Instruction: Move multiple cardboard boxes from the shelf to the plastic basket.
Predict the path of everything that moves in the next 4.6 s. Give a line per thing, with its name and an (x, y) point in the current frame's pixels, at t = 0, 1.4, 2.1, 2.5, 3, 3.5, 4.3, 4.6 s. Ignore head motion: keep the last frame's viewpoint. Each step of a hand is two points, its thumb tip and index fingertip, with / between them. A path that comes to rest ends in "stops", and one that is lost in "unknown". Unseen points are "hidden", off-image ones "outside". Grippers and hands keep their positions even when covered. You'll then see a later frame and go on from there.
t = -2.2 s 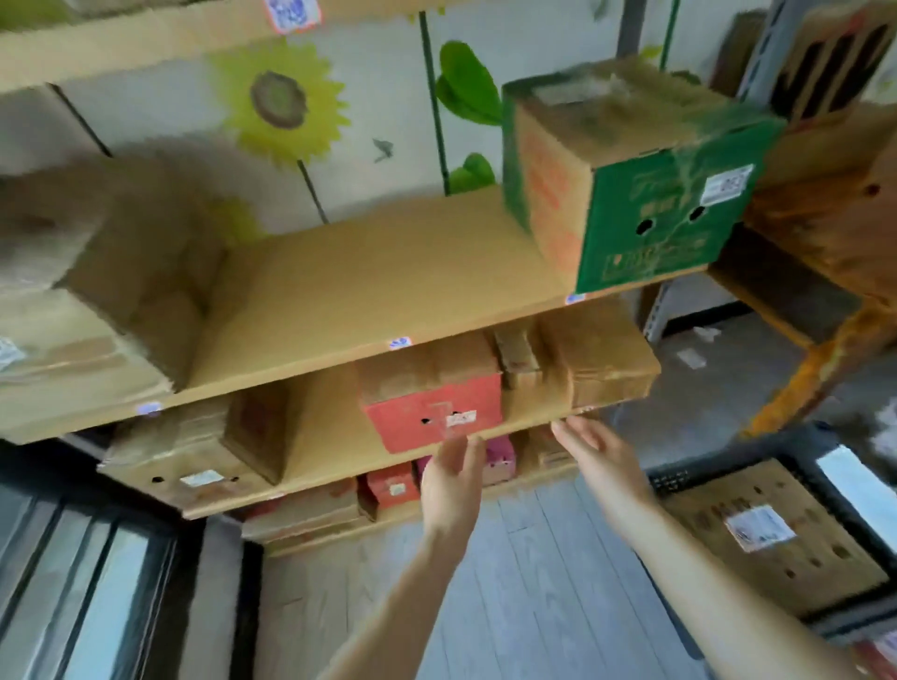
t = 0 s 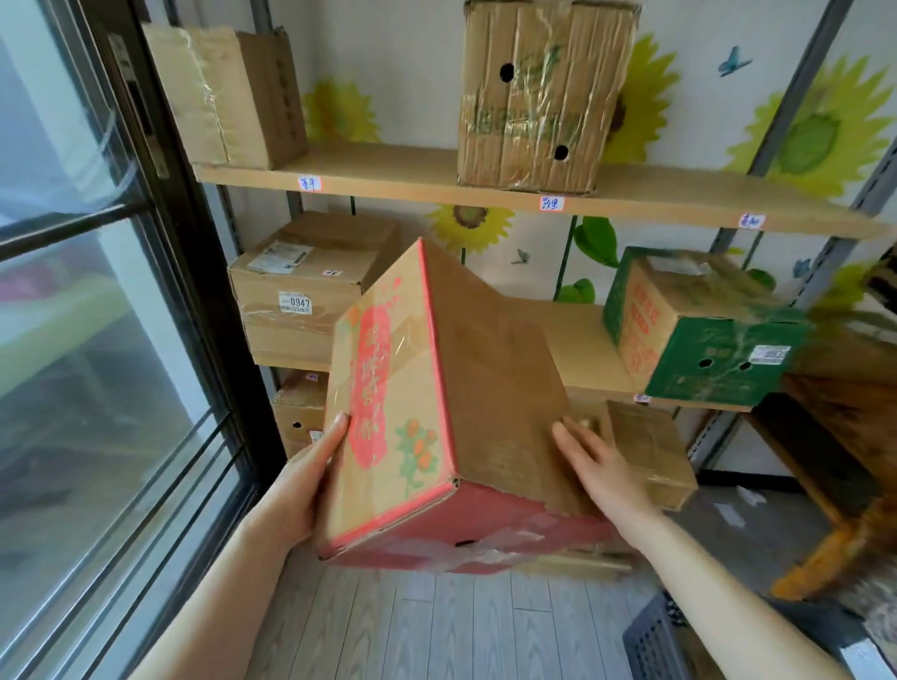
large red and brown cardboard box: (455, 414) (621, 559) (837, 671) outside (801, 671) stops
small parcel with shiny yellowish top: (577, 438) (577, 438) (577, 438) (577, 438) (577, 438) (577, 438) (596, 472) (723, 613)
left hand: (352, 414)/(374, 436) (587, 496)/(550, 470) (796, 595)/(767, 579) (756, 616)/(739, 596) (708, 558)/(703, 571) (575, 459)/(575, 473) (584, 480)/(579, 481) (694, 611)/(685, 602)
right hand: (557, 421)/(556, 405) (721, 633)/(672, 646) outside outside (760, 607)/(749, 609) (623, 463)/(620, 465) (613, 496)/(611, 494) (732, 660)/(721, 653)

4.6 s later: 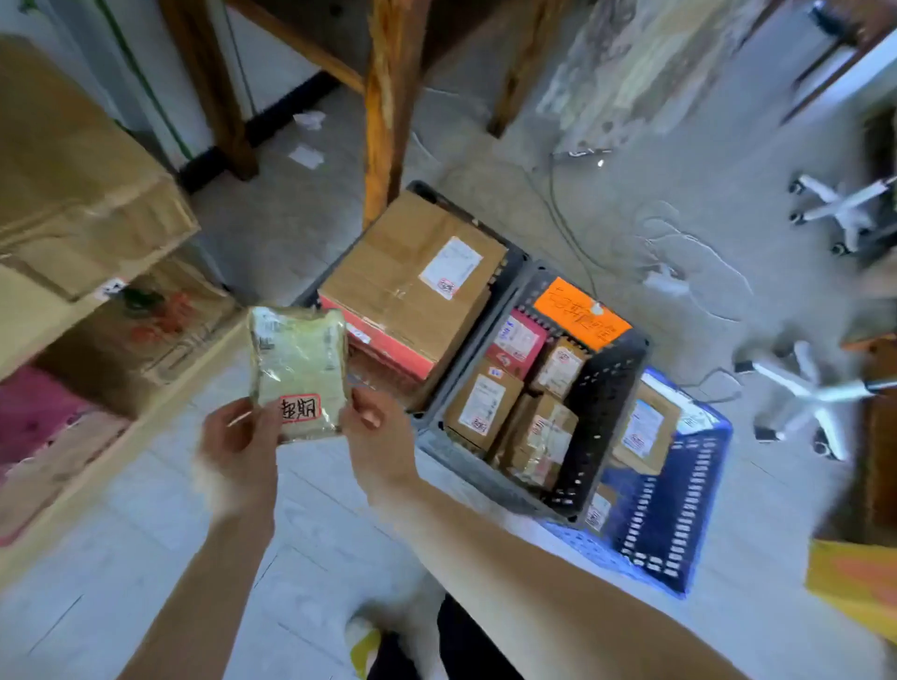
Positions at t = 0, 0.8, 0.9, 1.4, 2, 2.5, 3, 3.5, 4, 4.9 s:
small parcel with shiny yellowish top: (299, 373) (556, 398) (536, 396) (504, 392) (557, 371) hidden hidden hidden hidden hidden
plain brown taped cardboard box: (77, 189) (77, 189) (77, 189) (77, 189) (77, 189) (77, 189) (56, 189) outside outside (67, 160)
left hand: (271, 401)/(257, 394) (531, 393)/(520, 390) (510, 393)/(500, 388) (481, 397)/(470, 395) (317, 296)/(338, 312) outside outside outside outside outside
right hand: (344, 414)/(331, 420) (568, 422)/(555, 425) (547, 418)/(536, 418) (518, 407)/(512, 410) (399, 253)/(397, 251) (87, 141)/(132, 153) (94, 152)/(121, 152) outside outside (185, 176)/(176, 190)

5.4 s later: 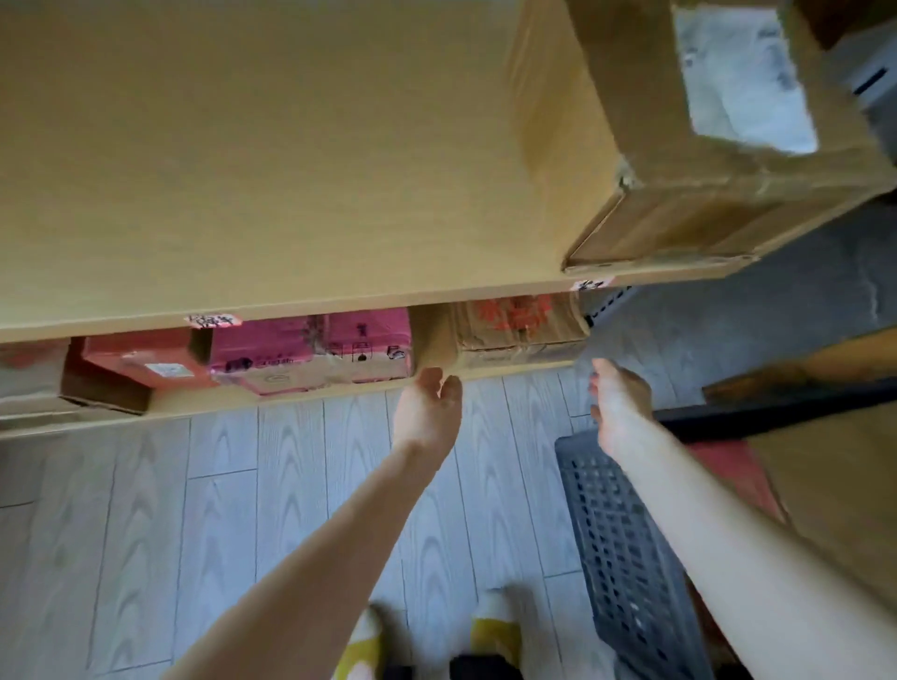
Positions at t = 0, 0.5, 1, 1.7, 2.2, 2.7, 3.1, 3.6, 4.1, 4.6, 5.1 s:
small brown printed box marked 9817: (519, 328) (507, 313) (481, 311) (513, 337) (519, 316) stops
pink cardboard box: (315, 351) (315, 351) (315, 351) (315, 351) (315, 351) (315, 351) (300, 346) (266, 377) (245, 398) (241, 451) (274, 419)
left hand: (448, 377)/(456, 398) (459, 331)/(458, 337) (446, 335)/(439, 324) (449, 379)/(437, 373) (469, 342)/(457, 343) (408, 363)/(409, 345) (236, 365)/(229, 368) (210, 389)/(186, 352) (226, 431)/(226, 389) (241, 434)/(224, 388) (210, 405)/(217, 385)
right hand: (595, 358)/(583, 373) (569, 321)/(581, 332) (545, 354)/(542, 352) (587, 359)/(566, 346) (599, 345)/(586, 346) (495, 337)/(489, 321) (377, 322)/(390, 321) (395, 365)/(394, 362) (376, 420)/(357, 415) (297, 402)/(332, 338) (322, 397)/(314, 384)

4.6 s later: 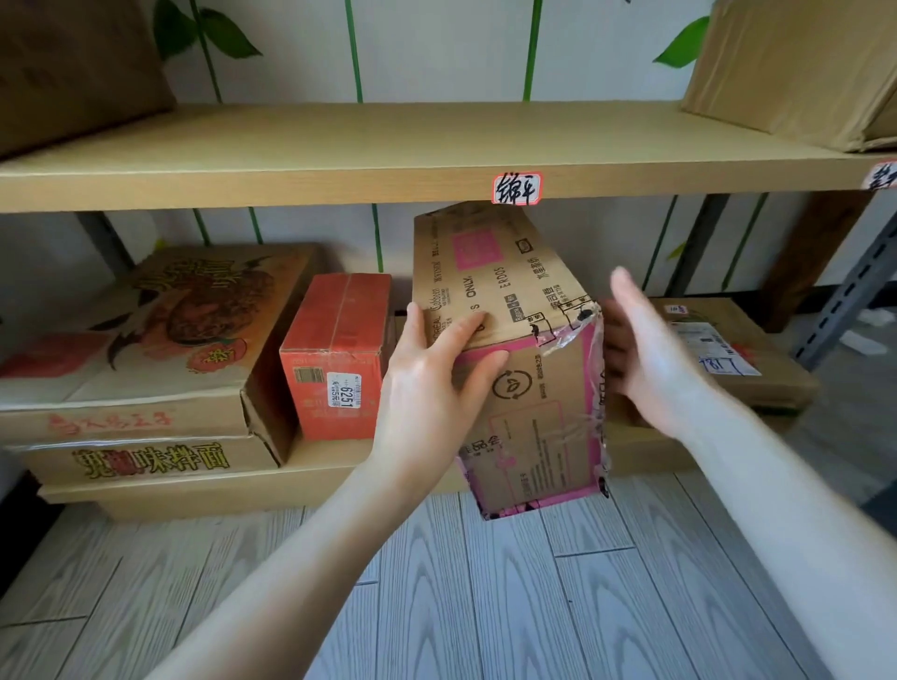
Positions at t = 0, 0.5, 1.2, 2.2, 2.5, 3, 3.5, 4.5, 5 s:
pink cardboard box: (512, 358) (514, 369) (541, 365) (531, 345) stops
small orange-red box marked 6251: (338, 356) (338, 356) (338, 356) (338, 356) (338, 356) (346, 355) (333, 361) (293, 325) (651, 346)
left hand: (501, 351)/(484, 301) (424, 373)/(423, 366) (434, 416)/(435, 412) (437, 345)/(434, 335) (403, 354)/(412, 344) (316, 323)/(292, 332) (279, 314)/(276, 324) (182, 306)/(251, 304) (466, 341)/(610, 324)
right hand: (600, 272)/(569, 290) (584, 326)/(571, 315) (698, 415)/(683, 393) (630, 398)/(621, 407) (624, 400)/(612, 383) (368, 337)/(371, 356) (382, 322)/(360, 313) (343, 322)/(382, 311) (879, 371)/(887, 398)

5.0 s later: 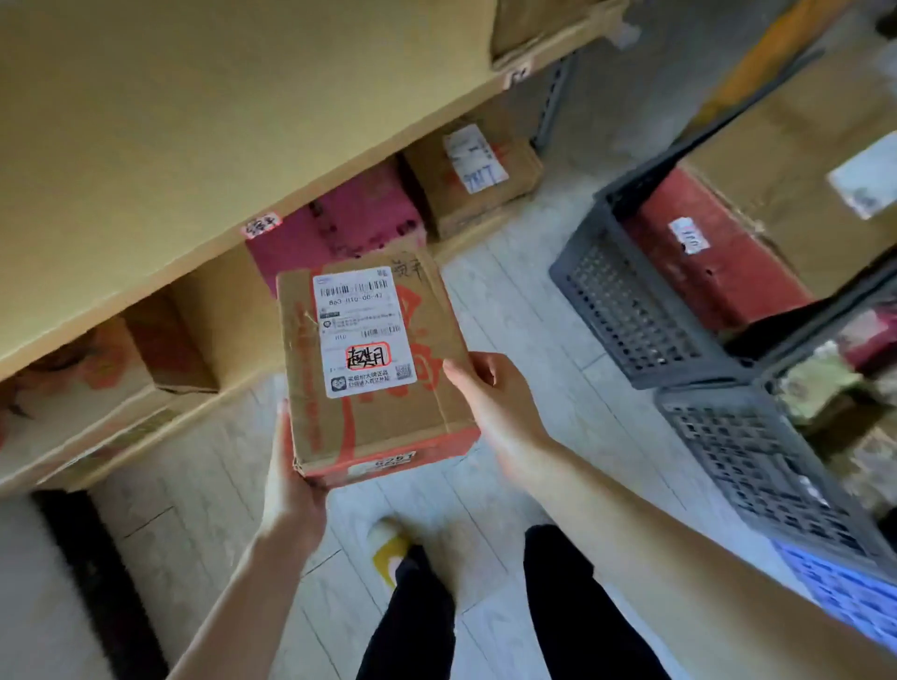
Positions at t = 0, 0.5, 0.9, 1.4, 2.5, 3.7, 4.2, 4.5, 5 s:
small orange-red box marked 6251: (376, 362) outside outside outside outside outside hidden hidden hidden
flat brown printed noodle carton: (98, 393) (98, 393) (98, 393) (98, 393) (98, 393) (98, 393) (98, 393) (98, 393) (59, 379)
left hand: (298, 397)/(347, 397) outside outside outside (896, 300)/(890, 284) (509, 509)/(573, 603) outside outside (3, 478)/(2, 477)
right hand: (445, 360)/(447, 369) outside outside outside outside (843, 322)/(820, 354) (23, 491)/(60, 478) (94, 436)/(132, 410) (140, 367)/(161, 356)

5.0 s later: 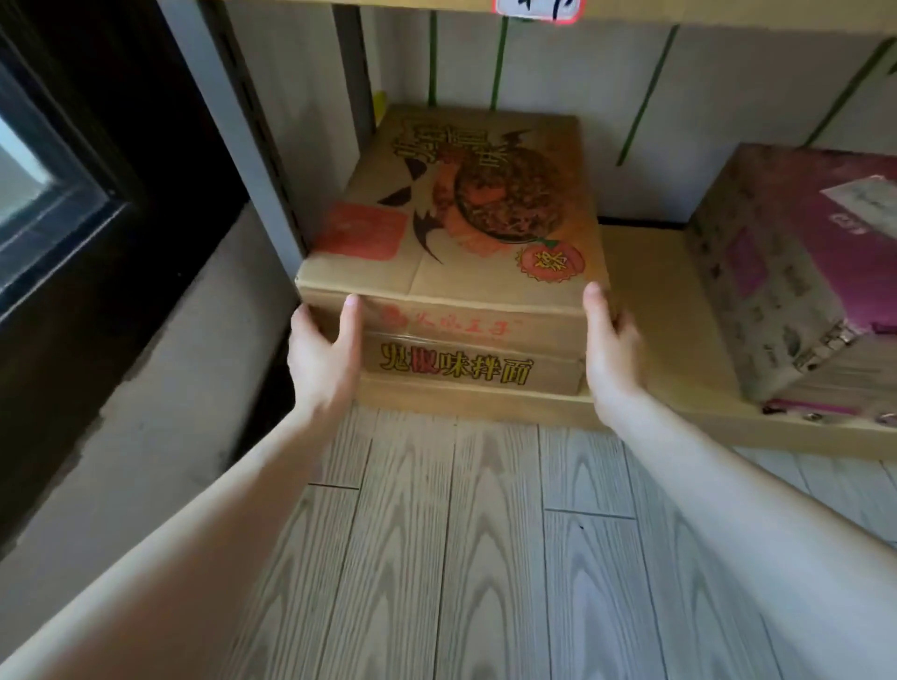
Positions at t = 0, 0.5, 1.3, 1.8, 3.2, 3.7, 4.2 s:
flat brown printed noodle carton: (455, 252) (461, 279) (475, 312) (441, 363) (546, 342) (485, 282) (467, 268)
left hand: (351, 292)/(323, 301) (331, 324)/(311, 315) (228, 329)/(263, 336) (238, 251)/(258, 239) (347, 380)/(349, 369) (332, 262)/(335, 287) (307, 260)/(313, 276)
right hand: (597, 284)/(590, 298) (624, 320)/(610, 327) (665, 423)/(652, 406) (548, 101)/(479, 212) unknown

